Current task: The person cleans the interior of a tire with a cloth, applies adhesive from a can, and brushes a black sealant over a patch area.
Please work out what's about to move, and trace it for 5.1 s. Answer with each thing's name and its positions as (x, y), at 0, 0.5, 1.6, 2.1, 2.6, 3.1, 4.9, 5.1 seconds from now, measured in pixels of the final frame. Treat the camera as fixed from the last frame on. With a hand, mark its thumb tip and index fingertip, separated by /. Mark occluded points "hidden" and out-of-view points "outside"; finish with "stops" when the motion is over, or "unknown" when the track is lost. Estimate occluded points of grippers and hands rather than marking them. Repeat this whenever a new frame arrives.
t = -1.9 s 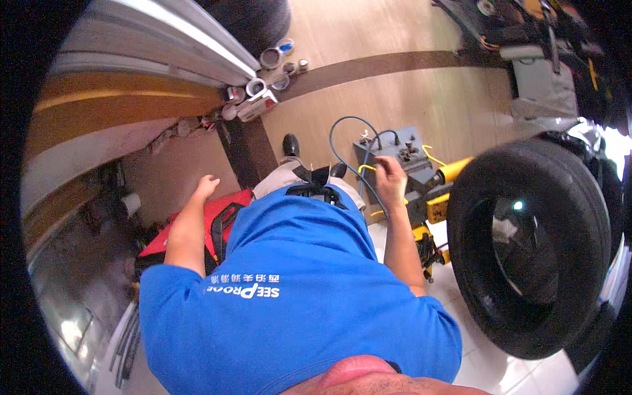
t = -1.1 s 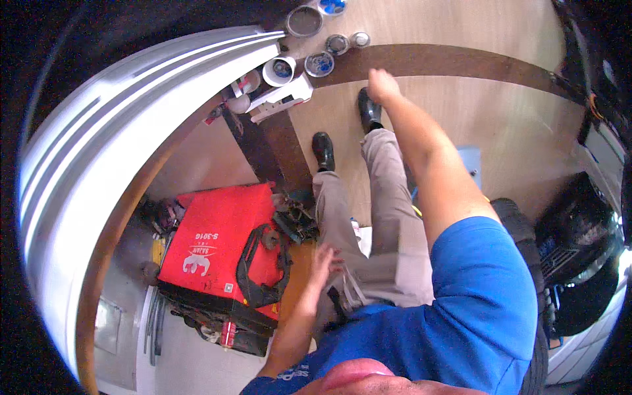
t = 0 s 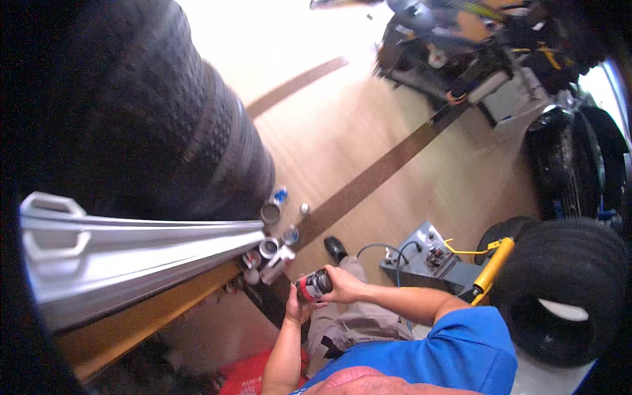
red and white adhesive can: (312, 286) (385, 317) (464, 320) (476, 304) (470, 308) (470, 308) (430, 309) (432, 310)
can cap with applicator brush: (327, 281) (414, 321) hidden (517, 331) (515, 330) (515, 327) (515, 278) (514, 277)
left hand: (292, 285)/(306, 276) (361, 301)/(387, 293) (481, 299)/(480, 314) (480, 284)/(483, 304) (475, 288)/(476, 301) (472, 289)/(477, 301) (428, 296)/(436, 300) (430, 297)/(438, 301)
right hand: (324, 295)/(324, 268) (405, 327)/(422, 306) (499, 360)/(509, 347) (509, 336)/(522, 323) (509, 335)/(518, 322) (510, 332)/(513, 321) (515, 273)/(514, 274) (515, 272)/(514, 273)

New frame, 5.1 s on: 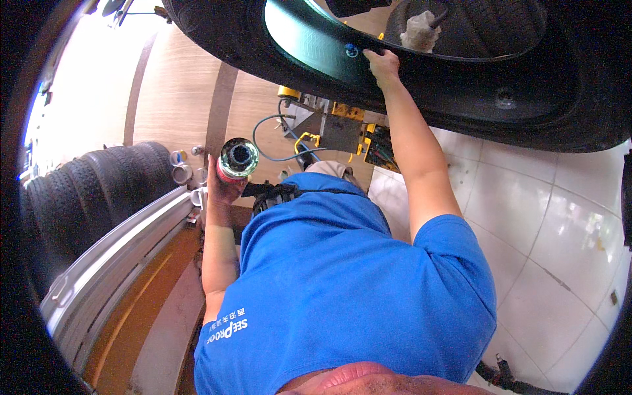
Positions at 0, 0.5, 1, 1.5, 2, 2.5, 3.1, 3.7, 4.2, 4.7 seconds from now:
right hand: (365, 51)/(372, 53) (364, 55)/(370, 56) (370, 57)/(377, 57) (371, 61)/(380, 62) (361, 62)/(373, 60) (368, 63)/(378, 61) (364, 64)/(374, 58) (365, 63)/(376, 57) (378, 64)/(385, 61) (378, 63)/(384, 61)

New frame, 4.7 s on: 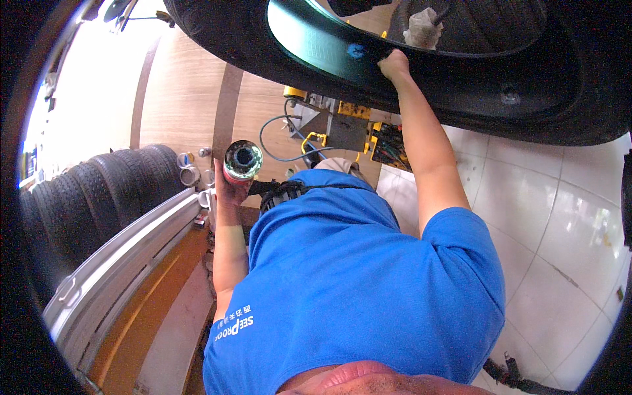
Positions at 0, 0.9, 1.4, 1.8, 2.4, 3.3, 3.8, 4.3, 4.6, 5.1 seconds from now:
can cap with applicator brush: (384, 58) (385, 59) (380, 57) (377, 58) (396, 61) (397, 67) (399, 67) (390, 62) (384, 61) (382, 69)

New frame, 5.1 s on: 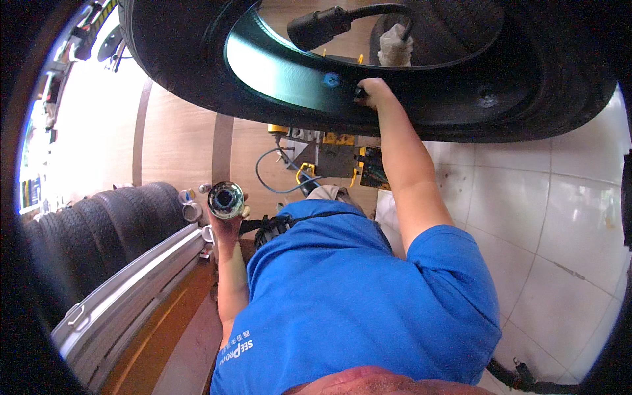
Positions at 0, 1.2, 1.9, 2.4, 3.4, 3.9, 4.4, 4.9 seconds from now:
can cap with applicator brush: (361, 93) (367, 89) (366, 88) (359, 87) (361, 89) (366, 89) (384, 90) (360, 89)
right hand: (358, 85)/(358, 87) (363, 75)/(363, 84) (361, 74)/(363, 85) (354, 69)/(355, 83) (360, 73)/(358, 80) (365, 76)/(363, 83) (382, 73)/(381, 82) (354, 70)/(355, 83)

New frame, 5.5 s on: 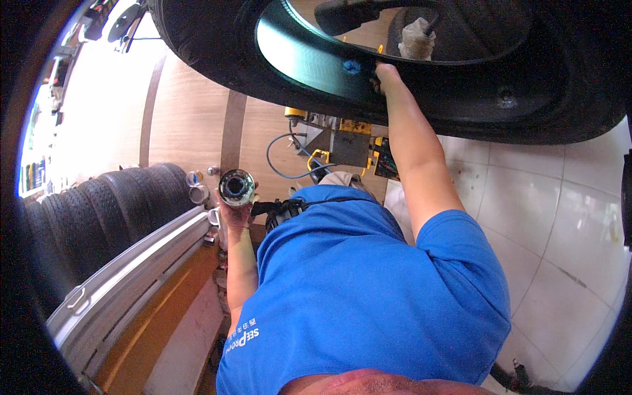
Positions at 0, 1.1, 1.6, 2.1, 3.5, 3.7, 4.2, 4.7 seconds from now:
right hand: (376, 60)/(375, 70) (378, 60)/(375, 69) (384, 63)/(383, 70) (379, 77)/(385, 77) (384, 79)/(388, 77) (378, 83)/(384, 76) (375, 78)/(381, 74) (378, 76)/(383, 74)

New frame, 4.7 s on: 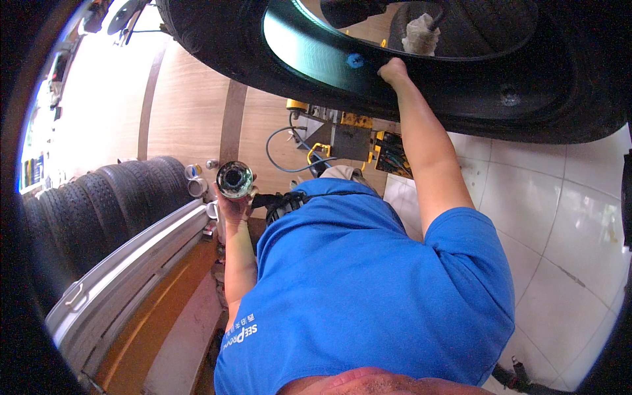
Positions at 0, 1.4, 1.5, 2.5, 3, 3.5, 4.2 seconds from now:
red and white adhesive can: (234, 181) (228, 162) (228, 163) (223, 182) (230, 184) (242, 163) (183, 197)
can cap with applicator brush: (383, 68) (313, 125) (287, 138) (221, 182) (228, 180) (254, 146) (183, 174)
left hand: (214, 186)/(236, 169) (195, 175)/(222, 151) (191, 175)/(218, 148) (195, 175)/(222, 168) (199, 175)/(223, 164) (216, 168)/(231, 158) (170, 213)/(169, 199)
right hand: (382, 69)/(386, 68) (315, 142)/(308, 107) (293, 155)/(282, 123) (234, 190)/(210, 170) (237, 190)/(217, 169) (239, 145)/(240, 136) (165, 178)/(171, 162)

